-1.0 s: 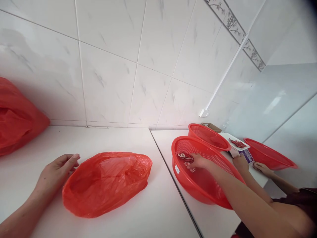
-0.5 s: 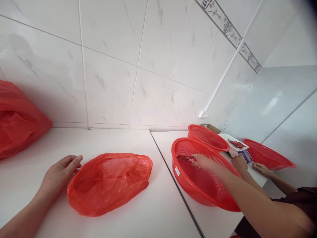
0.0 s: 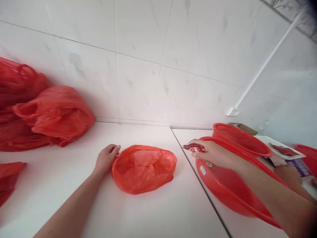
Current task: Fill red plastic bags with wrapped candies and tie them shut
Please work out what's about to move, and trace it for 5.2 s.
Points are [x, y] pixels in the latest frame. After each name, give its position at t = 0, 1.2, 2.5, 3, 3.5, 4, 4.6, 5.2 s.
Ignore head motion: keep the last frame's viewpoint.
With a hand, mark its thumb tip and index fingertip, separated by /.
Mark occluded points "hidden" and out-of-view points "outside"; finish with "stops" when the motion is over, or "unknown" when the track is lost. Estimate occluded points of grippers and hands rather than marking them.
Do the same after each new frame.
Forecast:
red plastic bag: [144, 169] [142, 169] [138, 174] [142, 162] [150, 157] [152, 177] [154, 180] [154, 177]
handful of wrapped candies: [194, 148] [139, 168] [139, 168] [140, 165] [141, 168] [144, 174] hidden hidden
small wrapped candy: [209, 164] [210, 150] [138, 159] hidden hidden hidden hidden hidden
left hand: [121, 146]/[120, 151] [120, 147]/[119, 152] [124, 155]/[123, 157] [117, 138]/[115, 132] [101, 120]/[103, 104] [138, 133]/[127, 112] [152, 156]/[160, 155] [143, 147]/[145, 153]
right hand: [188, 153]/[182, 150] [213, 141]/[214, 144] [163, 165]/[165, 166] [176, 138]/[177, 138] [187, 128]/[185, 124] [167, 133]/[157, 128] [157, 137]/[162, 152] [157, 152]/[152, 151]

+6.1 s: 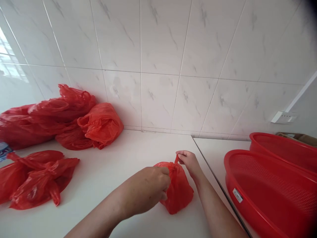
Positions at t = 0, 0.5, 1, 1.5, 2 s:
red plastic bag: [176, 186] [175, 195] [138, 177] [69, 170] hidden
left hand: [163, 192]/[160, 201] [180, 200]/[178, 167] [124, 175]/[134, 172] [106, 168]/[107, 152] [156, 164]/[155, 155]

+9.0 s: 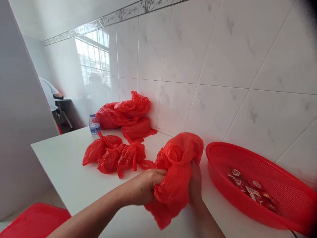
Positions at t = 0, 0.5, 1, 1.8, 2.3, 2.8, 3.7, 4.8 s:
red plastic bag: hidden hidden hidden [213, 201] [214, 208] [208, 192] [213, 196] [232, 218]
red bag stuffed with spare bags: [181, 159] [160, 148] [150, 139] [161, 129] stops
crumpled wad of red bags: [166, 202] [131, 177] [147, 178] [169, 180] [166, 139] [172, 152] [190, 150] [190, 150]
left hand: [160, 193]/[165, 200] [123, 182]/[122, 179] unknown

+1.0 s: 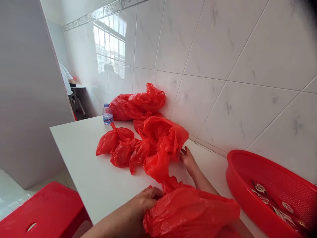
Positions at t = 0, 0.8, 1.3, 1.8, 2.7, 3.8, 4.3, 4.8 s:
red plastic bag: hidden [231, 217] [225, 222] [214, 199] [219, 204] [246, 237] [229, 228] [222, 214]
red bag stuffed with spare bags: [164, 137] [181, 128] stops
crumpled wad of red bags: [163, 181] [187, 186] [180, 139] [188, 155] [206, 154] stops
right hand: [180, 152]/[185, 146] [244, 233]/[241, 232] outside outside/[255, 231] outside/[259, 231] outside outside/[251, 237] unknown

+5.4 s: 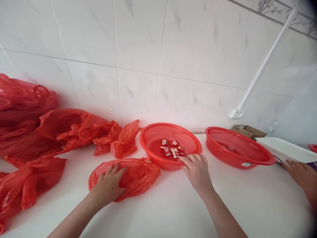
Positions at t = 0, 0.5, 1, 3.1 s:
red plastic bag: [126, 177] [132, 170] [138, 174] [140, 186]
red colander basket: [171, 145] [192, 162] [237, 198] [237, 198]
bunch of red and white candies: [171, 149] [184, 163] [215, 195] [222, 188]
left hand: [123, 186]/[127, 167] [132, 173]/[133, 160] [137, 192]/[142, 196] unknown

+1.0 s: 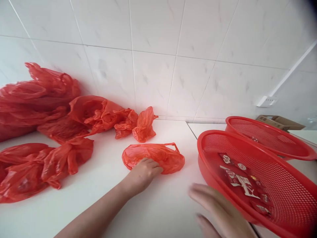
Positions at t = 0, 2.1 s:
red plastic bag: [154, 158] [156, 168]
right hand: [189, 199]/[177, 182] [260, 201]/[237, 164]

